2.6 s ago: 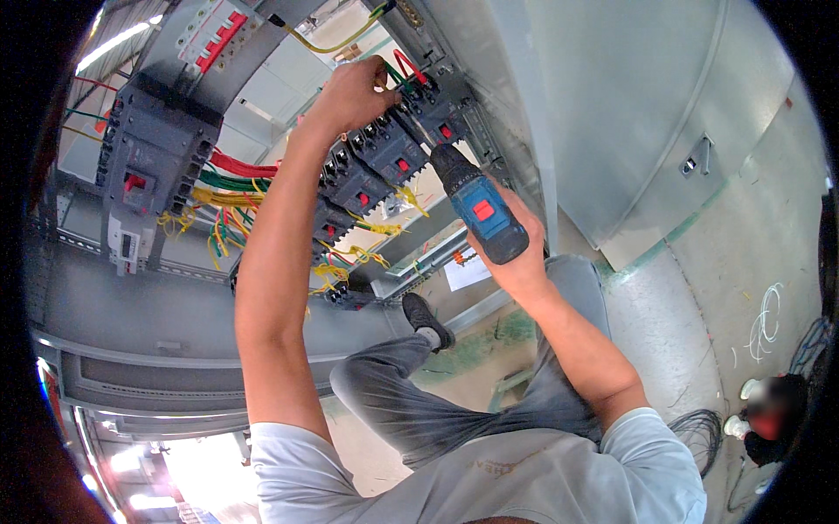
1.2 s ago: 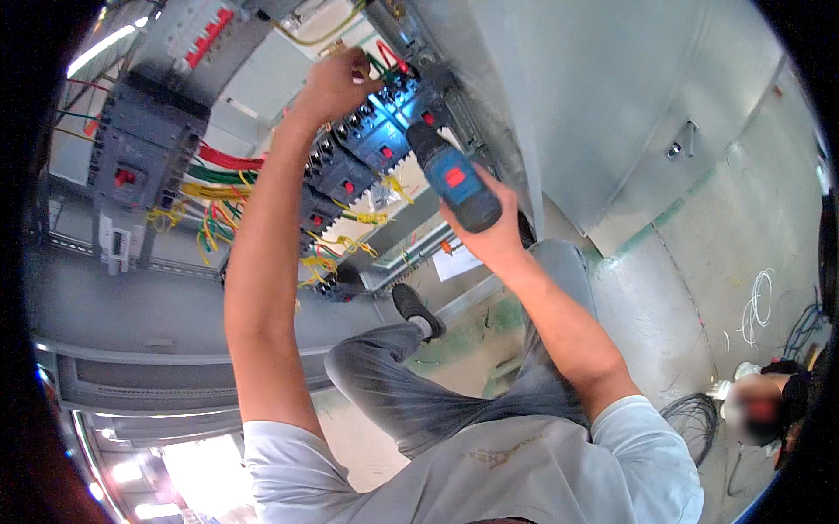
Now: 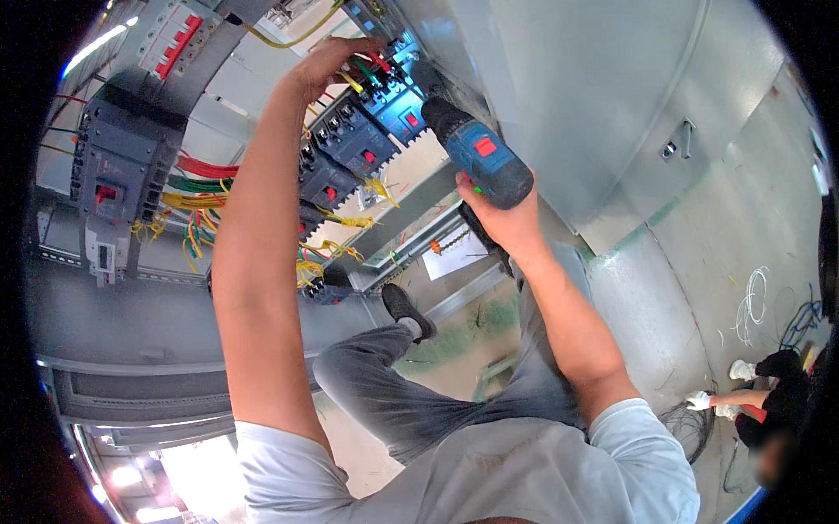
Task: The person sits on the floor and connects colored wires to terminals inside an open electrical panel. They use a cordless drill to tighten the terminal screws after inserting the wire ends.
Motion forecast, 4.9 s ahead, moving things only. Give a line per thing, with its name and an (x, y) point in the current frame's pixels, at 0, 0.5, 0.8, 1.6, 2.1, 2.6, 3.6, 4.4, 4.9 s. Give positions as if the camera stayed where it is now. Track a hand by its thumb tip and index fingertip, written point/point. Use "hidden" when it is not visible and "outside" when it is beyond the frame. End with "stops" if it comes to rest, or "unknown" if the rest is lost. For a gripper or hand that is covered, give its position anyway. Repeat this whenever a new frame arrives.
blue and black cordless drill: (481, 155) (463, 158) (467, 164) (472, 164) (483, 160) (492, 189) (447, 195) (443, 209) (442, 210)
red wire with ring terminal: hidden hidden hidden hidden (326, 94) (329, 93) (348, 97) (333, 95) (335, 98)
left hand: (375, 45)/(381, 51) (368, 43)/(377, 52) (363, 27)/(364, 55) (361, 39)/(372, 60) (339, 56)/(335, 56) (321, 91)/(319, 88) (345, 99)/(327, 88) (343, 103)/(322, 95) (342, 105)/(321, 96)
right hand: (458, 187)/(469, 164) (447, 185)/(459, 169) (447, 195)/(458, 157) (451, 193)/(463, 166) (462, 192)/(472, 170) (462, 221)/(474, 206) (417, 223)/(435, 181) (419, 233)/(436, 179) (418, 235)/(437, 178)

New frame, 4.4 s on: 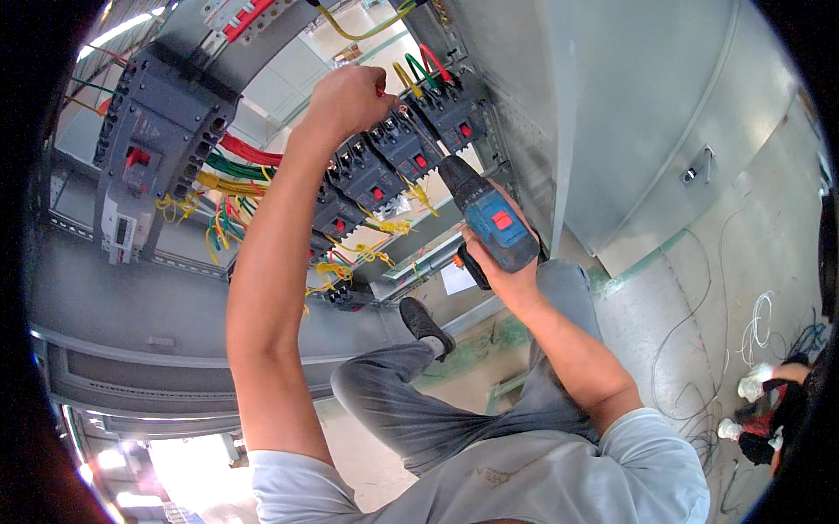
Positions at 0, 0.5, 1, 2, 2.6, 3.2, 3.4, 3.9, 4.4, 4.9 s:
blue and black cordless drill: (493, 217) (493, 218) (481, 190) (489, 199) (492, 214) (474, 220) (484, 224) (489, 229) (474, 220) (497, 171)
right hand: (468, 239)/(487, 188) (467, 240)/(490, 187) (485, 221)/(489, 154) (470, 222)/(489, 163) (469, 233)/(488, 182) (461, 237)/(484, 180) (468, 237)/(489, 187) (473, 240)/(492, 192) (474, 239)/(489, 178) (486, 212)/(494, 152)

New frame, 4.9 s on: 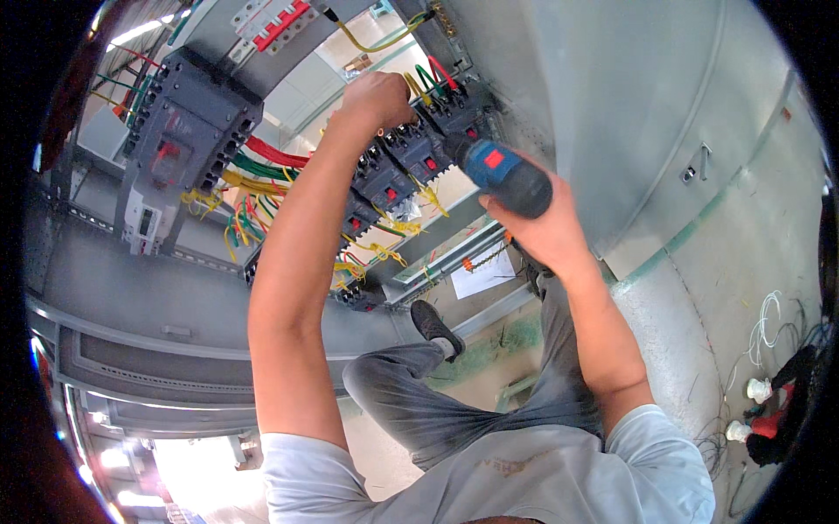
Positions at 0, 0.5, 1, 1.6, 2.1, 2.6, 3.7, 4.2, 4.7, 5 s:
blue and black cordless drill: (499, 170) (466, 201) (480, 192) (498, 218) (498, 212) (485, 197) (508, 198) (508, 207) (508, 211) (507, 214)
right hand: (490, 208)/(496, 154) (470, 224)/(479, 161) (473, 222)/(487, 161) (482, 236)/(499, 185) (487, 230)/(500, 176) (487, 218)/(493, 161) (497, 221)/(504, 170) (496, 227)/(504, 176) (495, 229)/(504, 177) (490, 233)/(503, 185)

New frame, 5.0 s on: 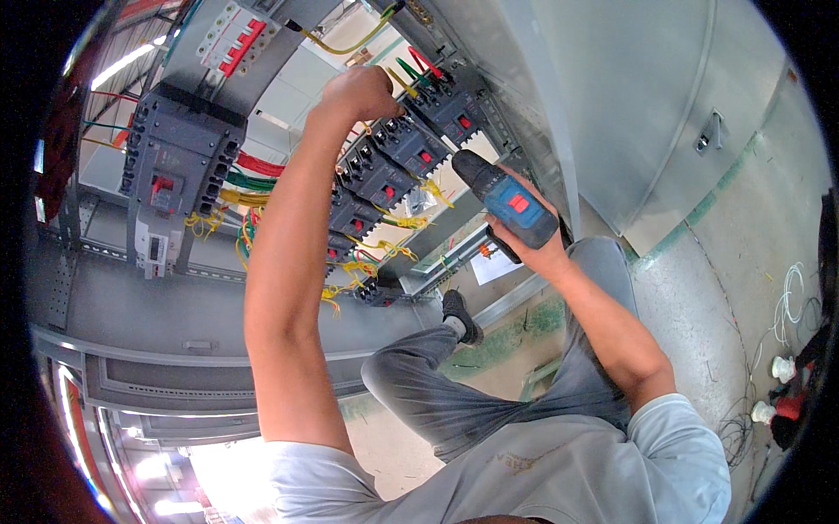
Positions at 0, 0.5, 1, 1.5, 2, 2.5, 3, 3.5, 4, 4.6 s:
blue and black cordless drill: (509, 202) (494, 218) (505, 208) (483, 204) (477, 199) (486, 188) (487, 198) (485, 193) (479, 201) (486, 200)
red wire with ring terminal: (395, 103) (396, 103) (393, 102) (393, 102) (376, 97) (380, 95) (384, 100) (387, 101) (386, 98) (380, 91)
left hand: (400, 110)/(378, 102) (399, 111)/(378, 102) (399, 108)/(382, 103) (399, 111)/(384, 106) (383, 94)/(371, 80) (386, 96)/(379, 76) (387, 102)/(387, 94) (390, 105)/(391, 95) (385, 89)/(376, 77) (406, 96)/(384, 91)
right hand: (493, 223)/(502, 171) (486, 225)/(494, 185) (484, 229)/(491, 199) (486, 222)/(489, 169) (478, 215)/(480, 167) (489, 216)/(489, 167) (480, 221)/(484, 182) (479, 219)/(483, 179) stops

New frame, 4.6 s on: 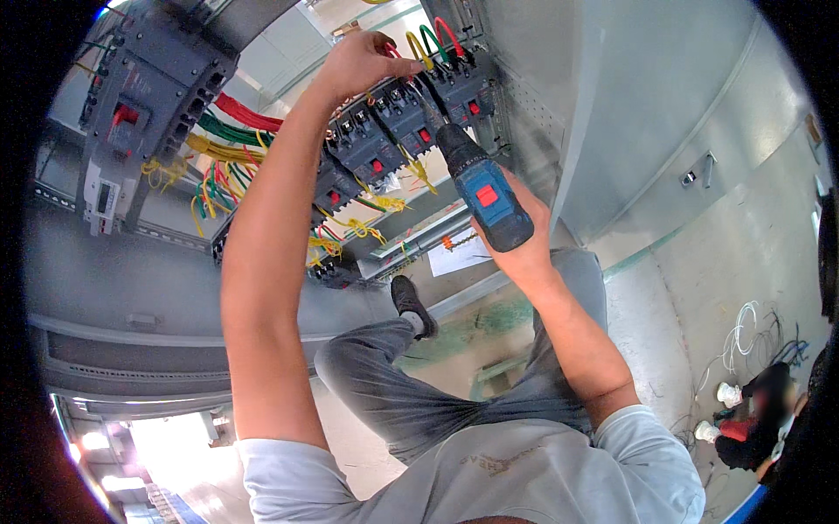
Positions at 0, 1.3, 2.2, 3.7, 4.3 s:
blue and black cordless drill: (485, 193) (496, 206) (515, 207) (477, 192) (481, 197)
green wire with ring terminal: hidden hidden (370, 74) (378, 68) (391, 86)
left hand: (417, 67)/(390, 58) (408, 70)/(383, 68) (406, 51)/(380, 48) (388, 71)/(374, 67) (397, 83)/(393, 79)
right hand: (477, 212)/(487, 165) (485, 228)/(501, 185) (494, 231)/(505, 204) (452, 212)/(482, 153) (455, 219)/(481, 168)

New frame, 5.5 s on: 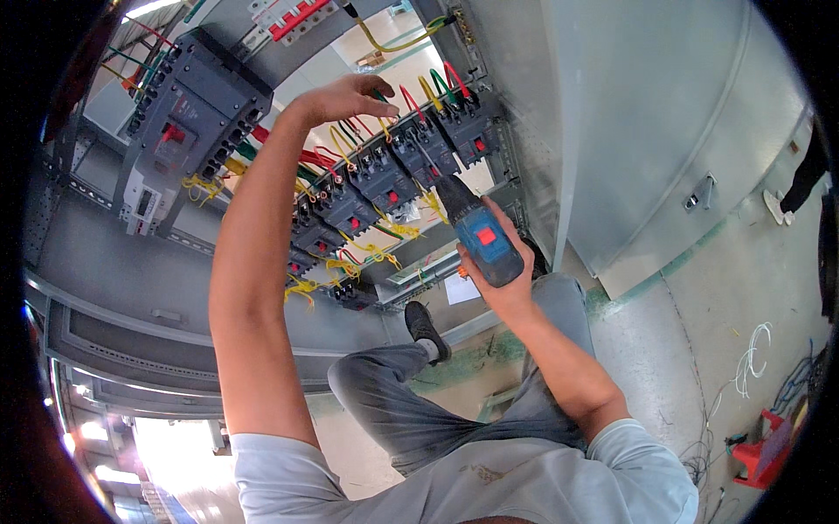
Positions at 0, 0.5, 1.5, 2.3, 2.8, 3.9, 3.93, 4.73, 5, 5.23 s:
blue and black cordless drill: (481, 233) (470, 169) (476, 221) (485, 232) (502, 236) (490, 237) (486, 237) (460, 206) (472, 212) (481, 222)
green wire with ring terminal: (381, 97) (396, 118) (399, 125) (393, 113) (389, 105) (392, 104) (392, 104) (402, 108) stops
left hand: (394, 110)/(389, 97) (398, 126)/(409, 120) (397, 127)/(412, 124) (404, 116)/(412, 119) (380, 99)/(385, 89) (408, 118)/(390, 108) stops
right hand: (464, 253)/(487, 198) (474, 203)/(473, 142) (467, 242)/(483, 190) (473, 243)/(494, 196) (479, 249)/(506, 197) (475, 254)/(497, 202) (475, 254)/(497, 201) (469, 233)/(474, 166) (472, 236)/(487, 181) (475, 245)/(487, 204)

